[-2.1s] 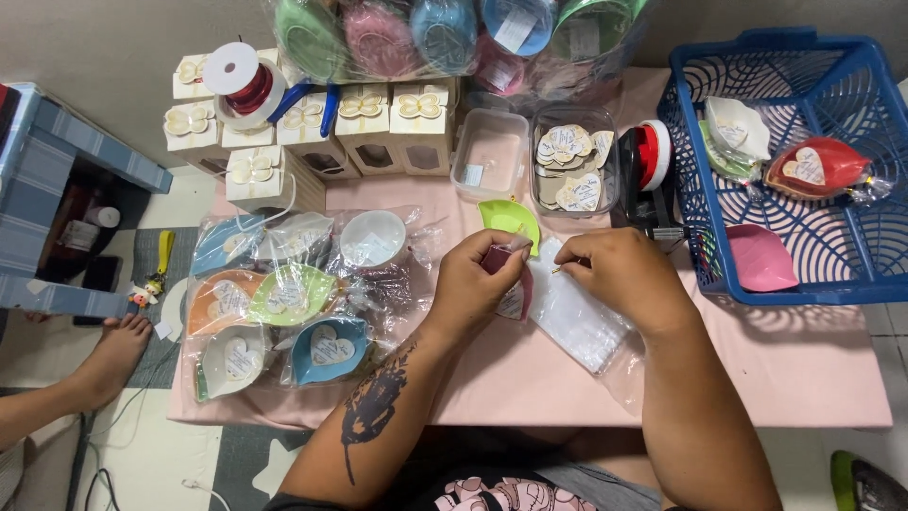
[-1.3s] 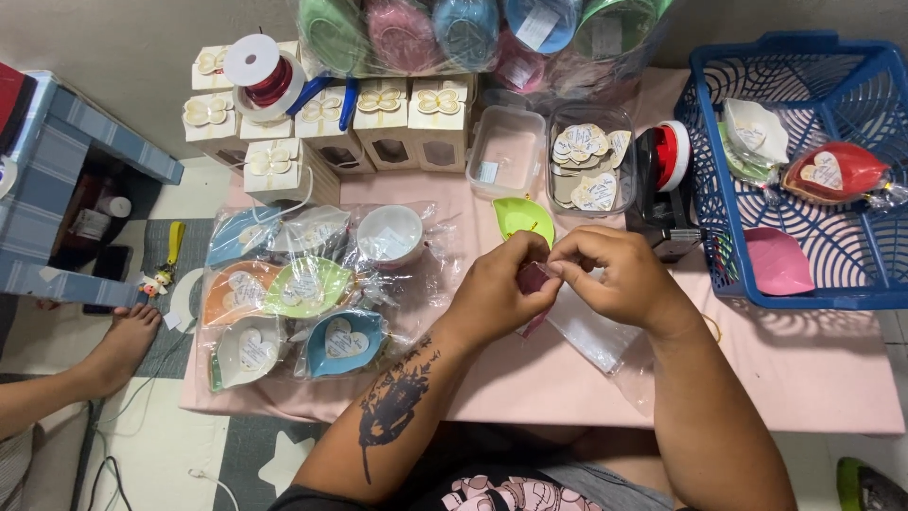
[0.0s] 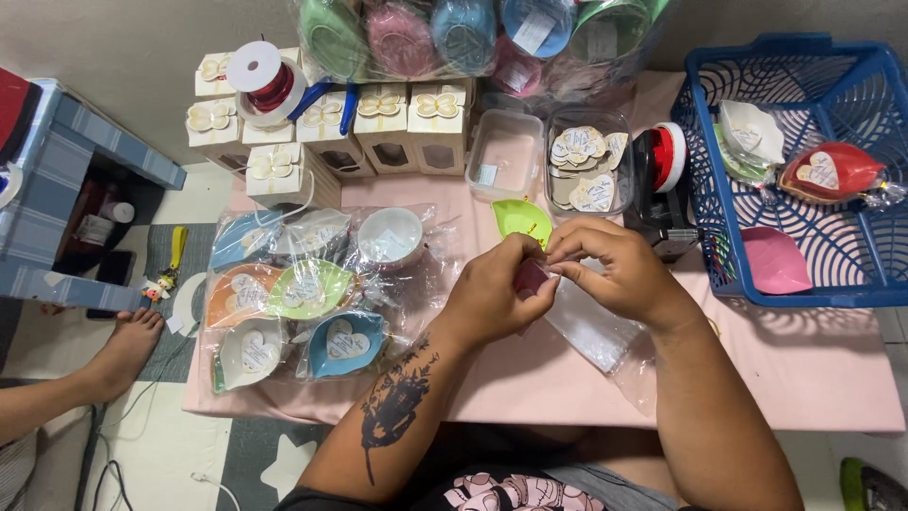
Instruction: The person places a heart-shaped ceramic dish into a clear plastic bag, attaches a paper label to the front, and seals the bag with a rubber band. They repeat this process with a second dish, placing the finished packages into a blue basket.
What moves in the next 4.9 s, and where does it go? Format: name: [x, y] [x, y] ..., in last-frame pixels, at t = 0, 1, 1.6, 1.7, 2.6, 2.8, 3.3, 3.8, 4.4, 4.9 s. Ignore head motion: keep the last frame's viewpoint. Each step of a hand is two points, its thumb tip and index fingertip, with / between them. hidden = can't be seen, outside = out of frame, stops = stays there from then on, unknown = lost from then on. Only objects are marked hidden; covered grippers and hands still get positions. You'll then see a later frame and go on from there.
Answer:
pink leaf-shaped dish in clear bag with heart label: [529, 281] [535, 301] [526, 297] [527, 297] [530, 301] [526, 299] [527, 318] stops
gold twist tie: hidden hidden [573, 270] [569, 269] [561, 259] [552, 252] hidden hidden hidden hidden
left hand: [550, 287]/[539, 259] [554, 273]/[556, 266] [540, 258]/[543, 255] [538, 256]/[542, 254] [543, 257]/[545, 255] [539, 255]/[544, 253] [553, 276]/[558, 275] stops
right hand: [547, 263]/[547, 262] [549, 248]/[536, 246] [572, 239]/[564, 234] [577, 262]/[574, 253] [569, 263]/[572, 259] [563, 251]/[560, 243] [553, 248]/[551, 240] [558, 258]/[555, 250] [559, 269]/[556, 262] [557, 270]/[558, 261]

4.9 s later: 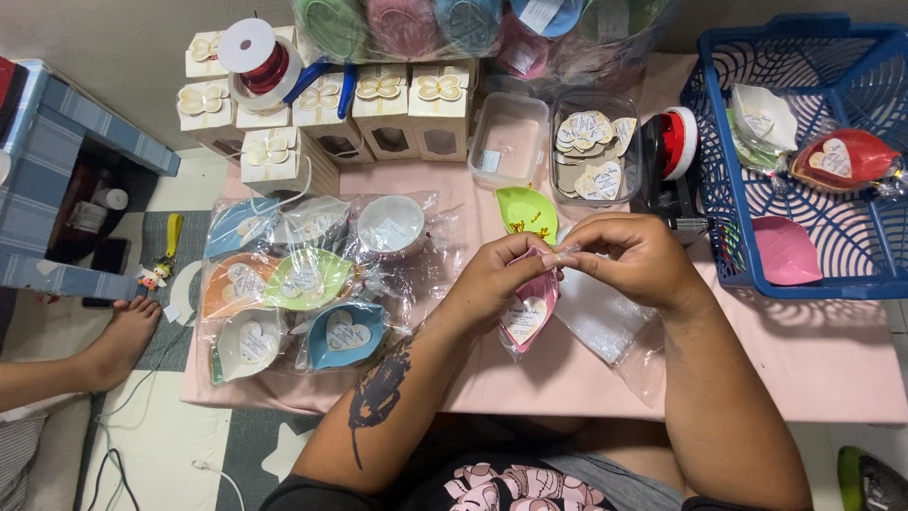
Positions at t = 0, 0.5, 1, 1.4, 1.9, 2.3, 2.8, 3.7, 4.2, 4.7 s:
pink leaf-shaped dish in clear bag with heart label: [529, 309] [531, 294] [532, 293] [539, 290] [540, 270] [548, 285] [552, 288] [542, 303] stops
left hand: [557, 263]/[561, 263] [553, 250]/[550, 238] [547, 256]/[547, 244] [546, 248]/[553, 238] [549, 256]/[550, 238] [549, 252]/[551, 244] [563, 258]/[562, 256] [556, 252]/[557, 243] [560, 261]/[561, 249] [559, 263]/[559, 249]
right hand: [561, 261]/[563, 252] [562, 246]/[560, 235] [560, 252]/[556, 240] [565, 240]/[560, 233] [562, 241]/[557, 233] [562, 240]/[559, 240] [570, 236]/[569, 244] [564, 239]/[564, 242] stops

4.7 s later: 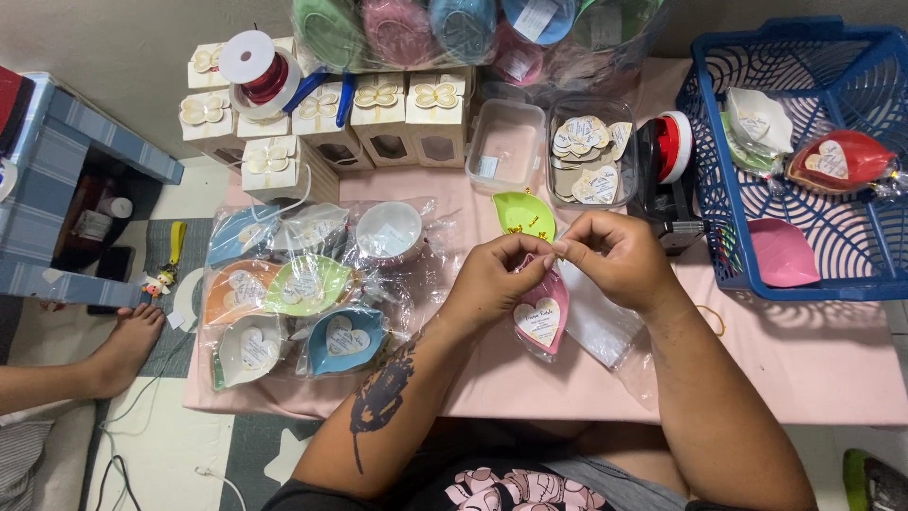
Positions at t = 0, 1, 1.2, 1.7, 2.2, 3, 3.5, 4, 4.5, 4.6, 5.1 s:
pink leaf-shaped dish in clear bag with heart label: [541, 312] [538, 285] [544, 290] [534, 321] [539, 316] [541, 320] [540, 318] [534, 323] [540, 321] [540, 320] [545, 306]
left hand: [556, 267]/[555, 253] [540, 249]/[543, 241] [541, 251]/[542, 245] [554, 268]/[555, 261] stops
right hand: [556, 242]/[557, 247] [556, 248]/[558, 243] [555, 248]/[556, 245] [562, 256]/[559, 243] [558, 255]/[562, 250] [549, 263]/[540, 251] [565, 251]/[560, 247] [566, 269]/[565, 260] stops

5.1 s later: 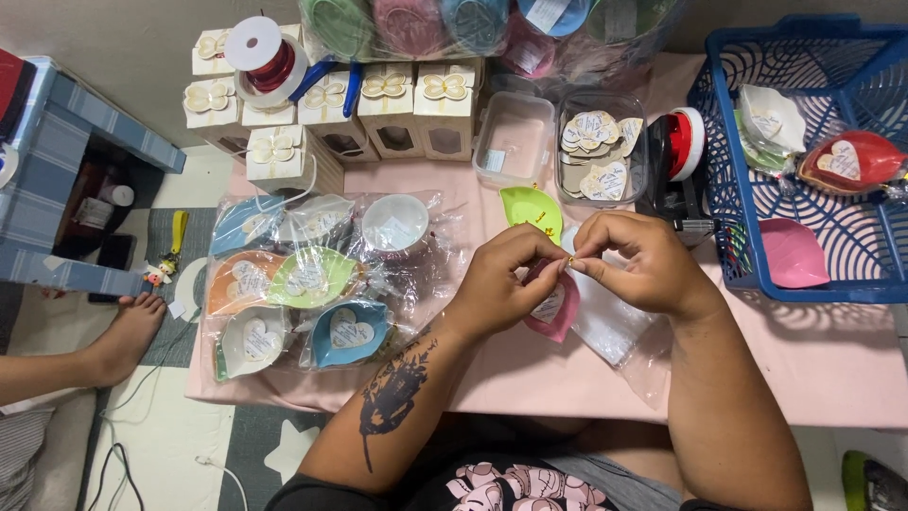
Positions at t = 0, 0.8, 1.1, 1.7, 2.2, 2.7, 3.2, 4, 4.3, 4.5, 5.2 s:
pink leaf-shaped dish in clear bag with heart label: [553, 304] [556, 291] [545, 267] [547, 260] [548, 257] [570, 233] [859, 84] [861, 93] stops
left hand: [562, 265]/[567, 257] [558, 263]/[561, 249] [543, 245]/[532, 220] [566, 272]/[557, 221] [565, 274]/[557, 212] [560, 268]/[527, 194] [539, 253]/[551, 221] [607, 332]/[568, 315] [600, 327]/[568, 318] [593, 321]/[568, 318] [595, 318]/[567, 314]
right hand: [573, 261]/[581, 260] [567, 256]/[568, 251] [580, 242]/[583, 240] [579, 229]/[573, 234] [589, 228]/[591, 243] [626, 204]/[625, 202] [834, 195]/[850, 182] [689, 362]/[694, 363] [675, 347]/[683, 350] [694, 350]/[685, 342] [638, 334]/[657, 352]

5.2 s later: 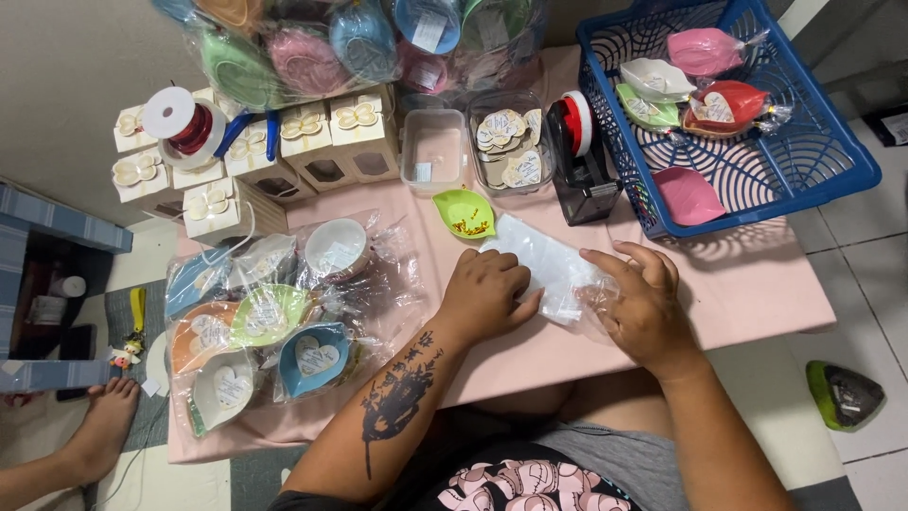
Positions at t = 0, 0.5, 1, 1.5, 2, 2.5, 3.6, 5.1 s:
clear plastic bag: [593, 295] [603, 303] [741, 253] [505, 268] [485, 253] [487, 220] [510, 245] [474, 241]
left hand: [538, 291]/[514, 294] [532, 288]/[510, 292] [528, 280]/[509, 286] [519, 266]/[510, 266] [517, 273]/[494, 248] [479, 241]/[473, 261] [497, 263]/[490, 289] [450, 219]/[457, 194]
right hand: [580, 297]/[602, 309] [619, 314]/[625, 309] [780, 280]/[788, 280] [515, 276]/[524, 278] [504, 265]/[503, 262] [512, 245]/[522, 243] [561, 219]/[570, 239] [676, 182]/[673, 167]

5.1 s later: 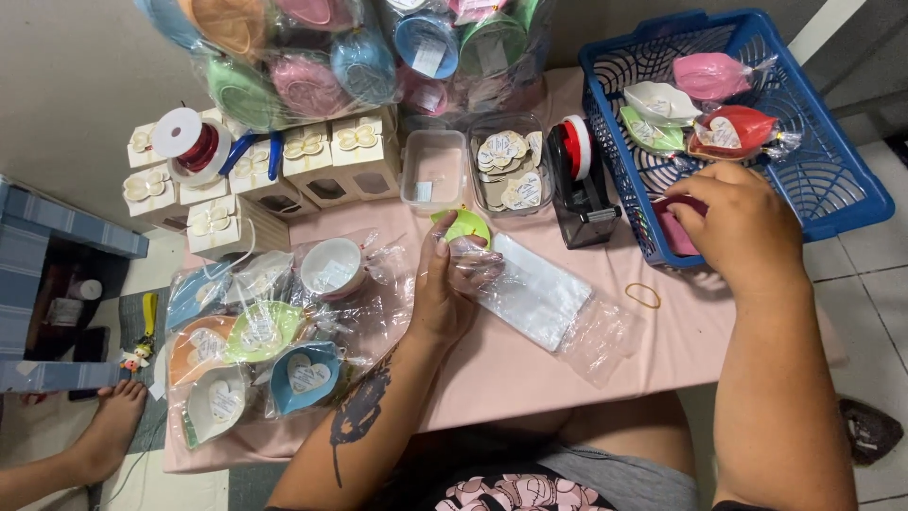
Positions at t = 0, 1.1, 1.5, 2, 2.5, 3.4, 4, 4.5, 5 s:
pink leaf-shaped dish: [678, 224] [527, 219] [513, 234] [470, 239] [491, 247] [439, 241] stops
clear plastic bag: [468, 264] [417, 246] [441, 241] [479, 238] [497, 242] [453, 225] [453, 224] [460, 221] [463, 220]
left hand: [444, 242]/[454, 216] [440, 255]/[375, 219] [454, 247]/[394, 205] [474, 247]/[418, 207] [462, 244]/[468, 224] [401, 257]/[415, 237] [404, 240]/[419, 220] stops
right hand: [677, 210]/[674, 195] [573, 221]/[575, 227] [557, 227]/[555, 231] [510, 236]/[514, 230] [532, 215]/[530, 213] [526, 179]/[515, 172] [532, 176]/[523, 175] [524, 186]/[515, 173] [512, 164]/[514, 158]

